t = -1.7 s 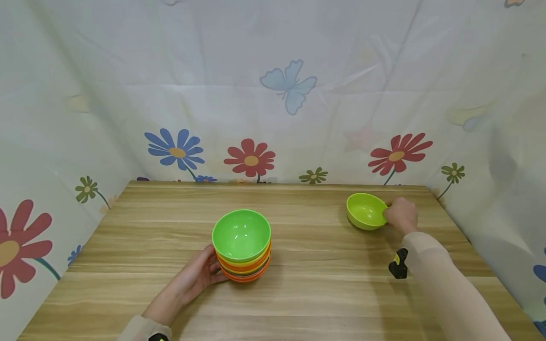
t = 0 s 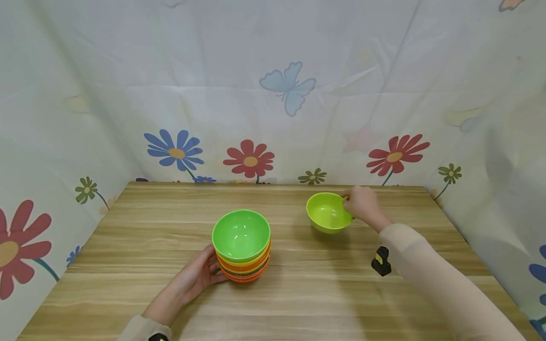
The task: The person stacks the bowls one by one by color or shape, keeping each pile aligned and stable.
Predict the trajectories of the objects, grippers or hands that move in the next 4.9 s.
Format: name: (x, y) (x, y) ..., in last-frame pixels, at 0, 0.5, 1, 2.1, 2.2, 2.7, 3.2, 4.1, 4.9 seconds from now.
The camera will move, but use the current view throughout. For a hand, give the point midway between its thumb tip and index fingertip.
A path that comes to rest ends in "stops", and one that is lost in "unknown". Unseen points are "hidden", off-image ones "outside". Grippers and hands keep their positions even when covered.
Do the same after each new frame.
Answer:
lime green plastic bowl: (329, 212) (321, 208) (313, 201) (287, 191) (284, 193) (266, 197) (254, 210) (241, 227) (241, 231)
right hand: (346, 197) (337, 193) (330, 184) (303, 174) (300, 174) (282, 177) (269, 184) (257, 200) (256, 205)

